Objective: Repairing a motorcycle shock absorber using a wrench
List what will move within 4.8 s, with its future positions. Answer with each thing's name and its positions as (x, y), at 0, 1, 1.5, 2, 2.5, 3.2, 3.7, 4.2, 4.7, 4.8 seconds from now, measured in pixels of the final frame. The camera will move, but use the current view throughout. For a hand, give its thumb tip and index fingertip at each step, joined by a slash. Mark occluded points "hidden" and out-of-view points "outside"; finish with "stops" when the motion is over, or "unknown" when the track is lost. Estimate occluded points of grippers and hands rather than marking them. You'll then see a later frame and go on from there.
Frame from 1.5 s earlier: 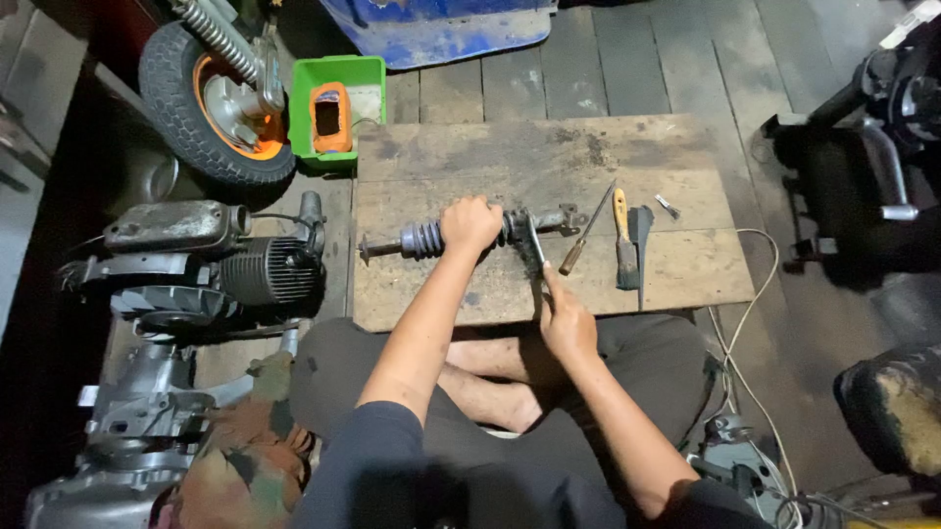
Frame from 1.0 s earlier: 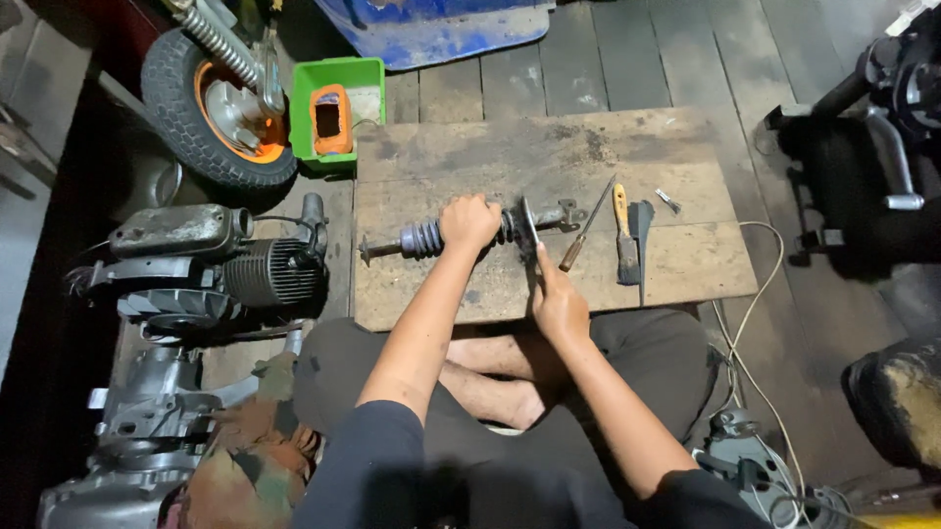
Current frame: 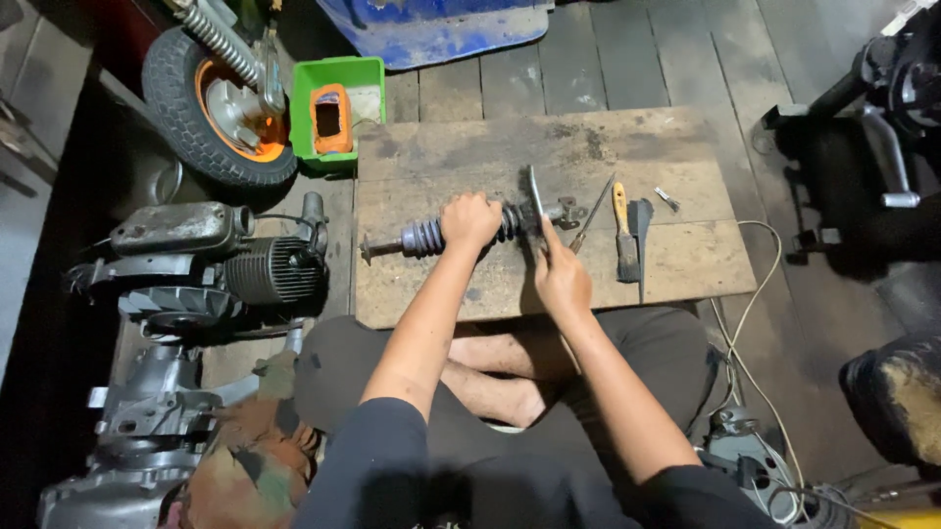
wire brush: (538, 212) (533, 250) (528, 246) (526, 220) (526, 214) (525, 223) (528, 213) (535, 226) (535, 244) (535, 218)
right hand: (538, 256)/(542, 217) (544, 298)/(543, 261) (535, 290)/(534, 251) (530, 260)/(531, 223) (530, 259)/(532, 218) (534, 265)/(532, 227) (533, 254)/(536, 219) (541, 270)/(544, 235) (544, 285)/(543, 248) (538, 264)/(541, 226)

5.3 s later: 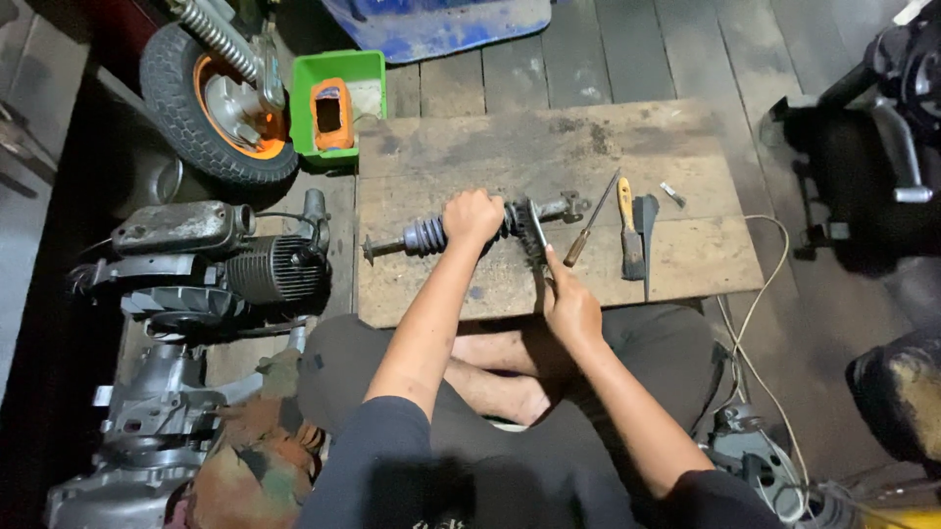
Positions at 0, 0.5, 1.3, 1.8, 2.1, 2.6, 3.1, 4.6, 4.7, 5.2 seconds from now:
wire brush: (538, 242) (537, 245) (537, 218) (542, 249) (528, 211) (544, 206) (540, 235) (534, 217) (536, 230) (530, 210)
right hand: (550, 287)/(549, 248) (546, 295)/(545, 259) (541, 264)/(543, 225) (554, 291)/(552, 255) (532, 251)/(533, 213) (543, 251)/(548, 216) (549, 277)/(549, 242) (540, 262)/(540, 221) (546, 279)/(546, 237) (538, 256)/(539, 215)

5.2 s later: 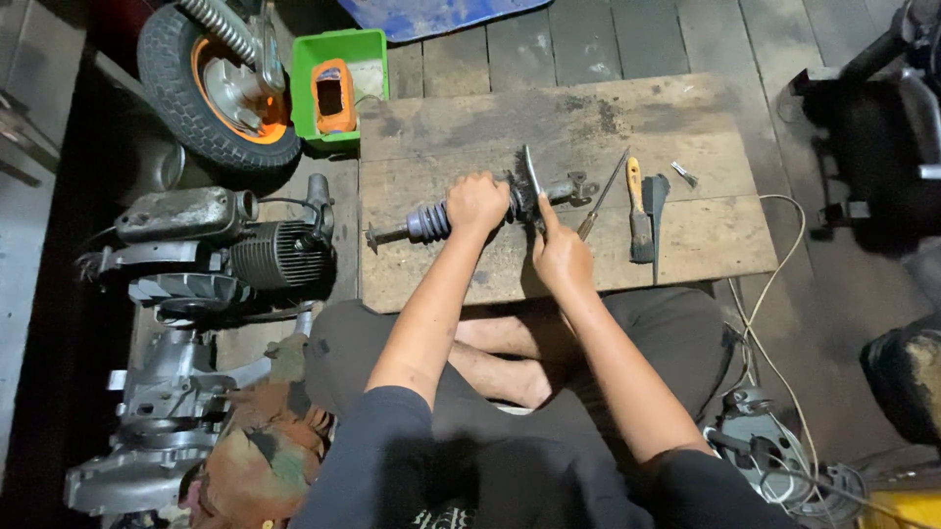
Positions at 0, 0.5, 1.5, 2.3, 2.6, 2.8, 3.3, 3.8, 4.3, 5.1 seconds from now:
wire brush: (534, 191) (538, 196) (542, 214) (535, 192) (542, 217) (535, 194) (542, 219) (540, 216) (532, 193) (542, 217)
right hand: (541, 238)/(543, 197) (544, 243)/(545, 202) (551, 261)/(551, 219) (542, 238)/(544, 197) (548, 263)/(550, 224) (541, 239)/(543, 199) (549, 266)/(551, 225) (552, 262)/(548, 221) (543, 241)/(540, 199) (550, 261)/(547, 222)

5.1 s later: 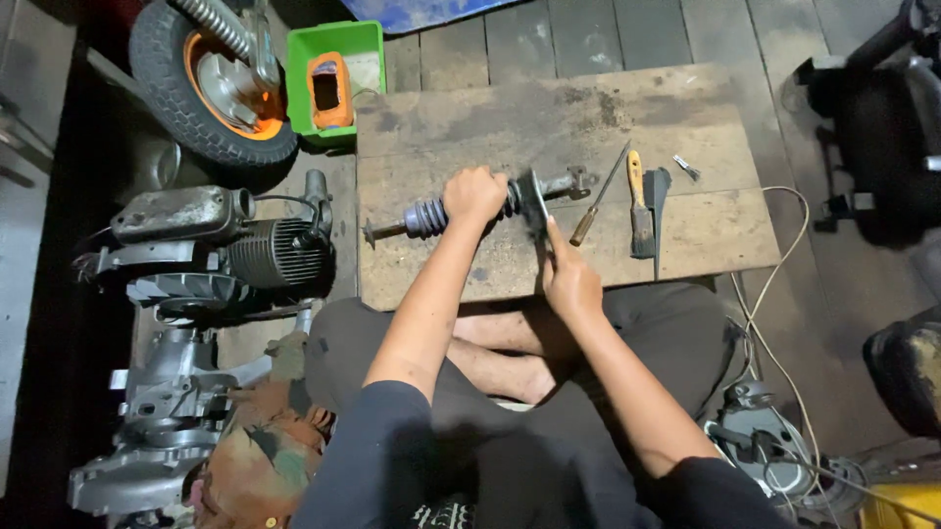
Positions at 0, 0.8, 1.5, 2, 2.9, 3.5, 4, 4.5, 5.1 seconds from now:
wire brush: (541, 215) (547, 227) (547, 212) (546, 212) (557, 214) (569, 209) (555, 235) (547, 211) (546, 206)
right hand: (550, 259)/(546, 219) (560, 273)/(557, 234) (557, 261)/(555, 218) (557, 262)/(555, 219) (563, 257)/(564, 219) (572, 255)/(574, 214) (568, 283)/(562, 242) (554, 258)/(554, 215) (553, 255)/(554, 211)

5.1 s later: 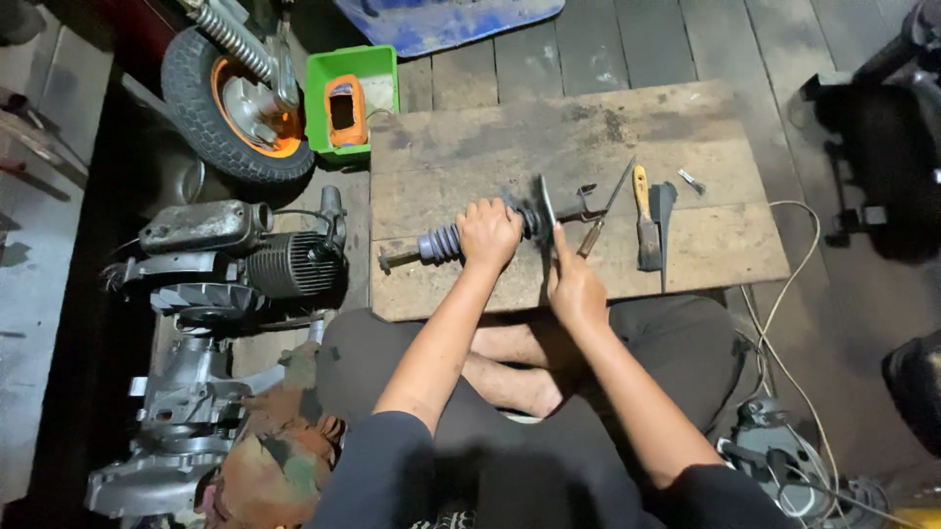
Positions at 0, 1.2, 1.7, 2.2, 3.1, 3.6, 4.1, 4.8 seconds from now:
wire brush: (548, 220) (548, 231) (544, 214) (549, 211) (550, 247) (547, 233) (543, 213) (560, 260)
right hand: (556, 268)/(557, 225) (558, 279)/(557, 239) (551, 256)/(551, 219) (556, 255)/(555, 217) (561, 292)/(558, 256) (557, 272)/(554, 238) (551, 255)/(549, 217) (566, 297)/(571, 270)

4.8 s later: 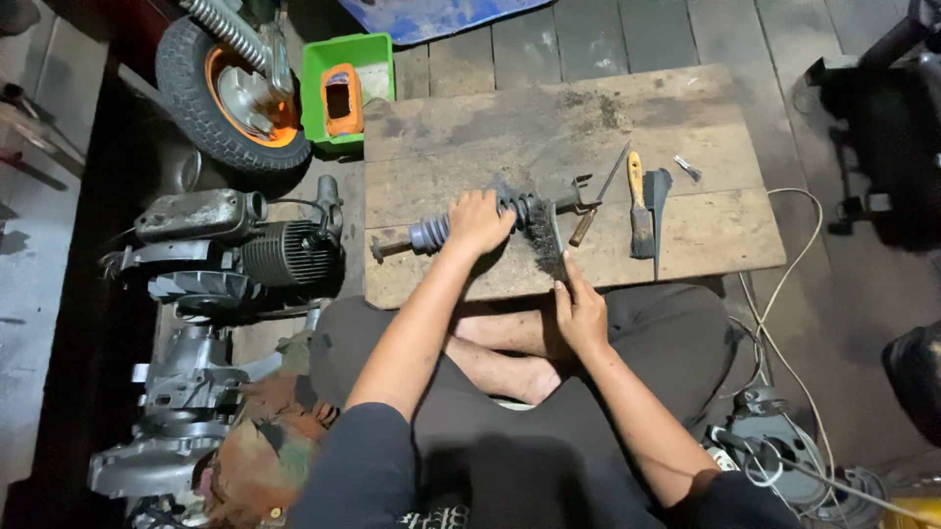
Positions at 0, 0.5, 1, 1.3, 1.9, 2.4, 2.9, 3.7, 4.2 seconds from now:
wire brush: (553, 247) (556, 248) (553, 254) (543, 245) (524, 179) (533, 203) (539, 226) (539, 186) (555, 229)
left hand: (510, 210)/(493, 204) (509, 243)/(493, 203) (505, 216)/(479, 189) (506, 222)/(488, 193) (510, 224)/(491, 202) (498, 199)/(486, 205) stops
right hand: (559, 284)/(564, 257) (561, 284)/(566, 254) (559, 290)/(563, 259) (553, 286)/(555, 256) (532, 222)/(531, 183) (548, 251)/(542, 211) (555, 271)/(549, 233) (545, 236)/(546, 195) (565, 275)/(566, 240)

